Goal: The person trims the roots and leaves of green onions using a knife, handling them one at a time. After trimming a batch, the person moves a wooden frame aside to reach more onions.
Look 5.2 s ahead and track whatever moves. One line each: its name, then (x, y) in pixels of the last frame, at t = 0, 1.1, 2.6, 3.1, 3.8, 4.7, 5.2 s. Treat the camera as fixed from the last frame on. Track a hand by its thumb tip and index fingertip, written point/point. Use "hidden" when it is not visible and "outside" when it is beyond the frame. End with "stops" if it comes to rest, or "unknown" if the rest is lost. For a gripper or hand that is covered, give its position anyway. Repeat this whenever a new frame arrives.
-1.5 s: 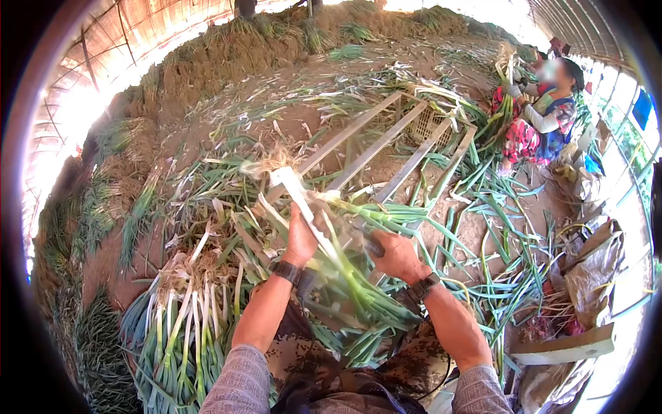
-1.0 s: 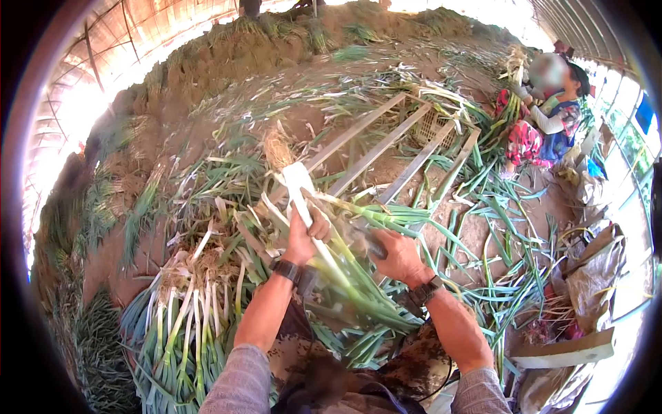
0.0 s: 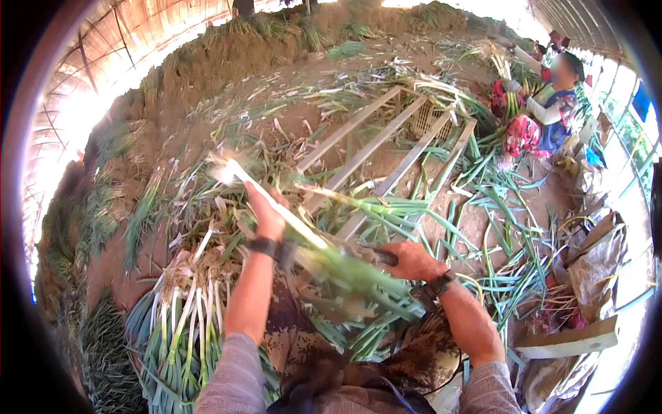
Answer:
green onion with thick white stalk: (310, 238) (125, 288) hidden hidden hidden hidden hidden
green onion with long leaves: (364, 205) (364, 205) (364, 205) (358, 202) (338, 241) (342, 236) (354, 249)
black-handled knife: (374, 254) (384, 258) (412, 247) (409, 245) (401, 261) (395, 259) (395, 266)
left hand: (245, 179)/(267, 187) (135, 264)/(125, 256) (333, 202)/(332, 207) (343, 200)/(346, 204) (329, 228)/(335, 231) (336, 228)/(344, 231) (348, 245)/(354, 247)
right hand: (385, 260)/(382, 244) (404, 271)/(402, 262) (418, 260)/(421, 249) (414, 258)/(416, 244) (414, 269)/(415, 263) (407, 270)/(410, 261) (409, 275)/(411, 265)

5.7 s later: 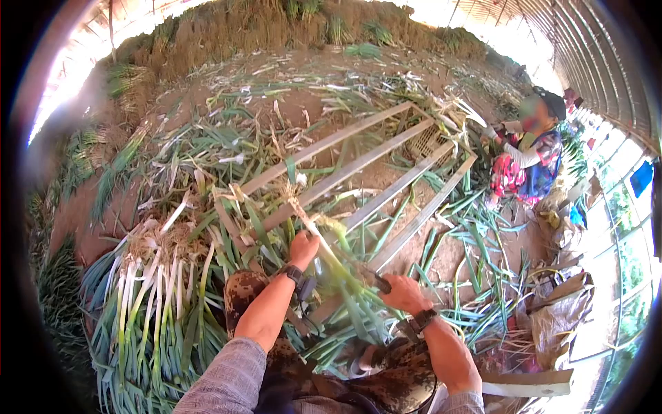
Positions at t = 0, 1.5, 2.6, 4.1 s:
green onion with long leaves: (329, 255) (345, 253) (307, 224) hidden
black-handled knife: (372, 277) (378, 261) (369, 275) (410, 271)
left hand: (317, 232)/(311, 231) (341, 230)/(338, 236) (274, 171)/(286, 179) (334, 232)/(337, 232)
right hand: (379, 289)/(385, 281) (381, 273)/(384, 262) (375, 283)/(375, 270) (419, 293)/(423, 279)

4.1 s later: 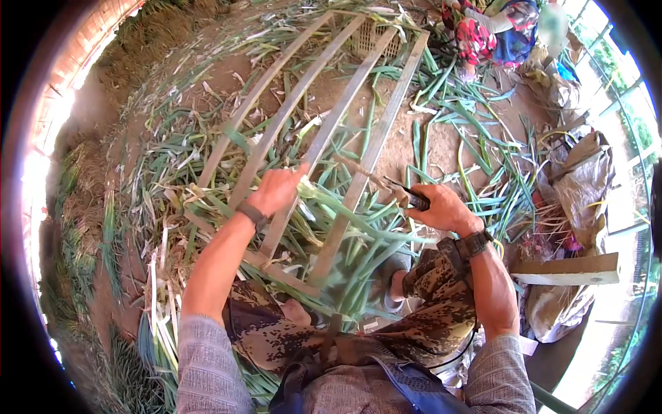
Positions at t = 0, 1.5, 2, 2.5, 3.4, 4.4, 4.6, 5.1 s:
black-handled knife: (391, 186) (395, 198) (395, 191) (501, 208) (502, 263) hidden hidden hidden
slatted wooden frame: (302, 140) (302, 140) (302, 140) (302, 140) (289, 128) (295, 128) (292, 105) (309, 45)
left hand: (293, 179)/(297, 176) (206, 203)/(205, 181) (136, 147)/(133, 145) (252, 214)/(253, 208) (232, 237)/(235, 245) (188, 215)/(197, 205) (176, 186)/(190, 181) outside
right hand: (411, 209)/(410, 190) (406, 212)/(414, 203) (407, 209)/(412, 200) (506, 229)/(510, 229) (500, 271)/(504, 267) (380, 166)/(373, 167) (367, 137)/(359, 148) outside

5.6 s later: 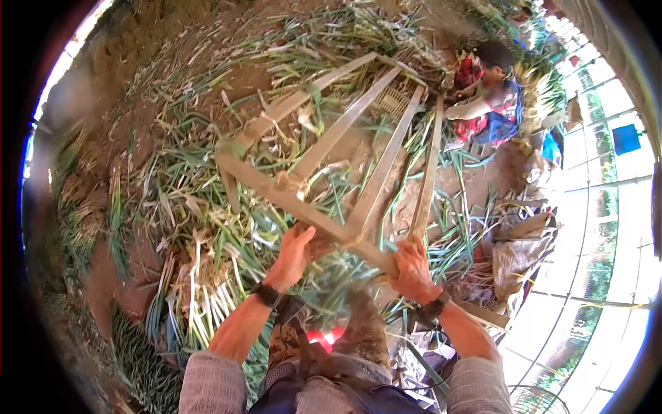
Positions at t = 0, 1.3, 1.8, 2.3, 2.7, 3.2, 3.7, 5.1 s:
slatted wooden frame: (357, 160) (380, 126) (389, 127) (387, 140) (380, 154) (364, 154) (368, 156) (394, 155)
left hand: (314, 225)/(323, 220) (339, 166)/(359, 163) (334, 211)/(347, 207) (149, 267)/(151, 266) (187, 263)/(194, 268) (247, 197)/(252, 206) (261, 207)/(263, 207) (148, 63)/(153, 66)
right hand: (392, 268)/(396, 256) (432, 220)/(435, 205) (405, 216)/(415, 201) (401, 236)/(409, 215) (374, 259)/(386, 241) (356, 275)/(367, 260) (356, 279)/(370, 264) (344, 249)/(338, 255)

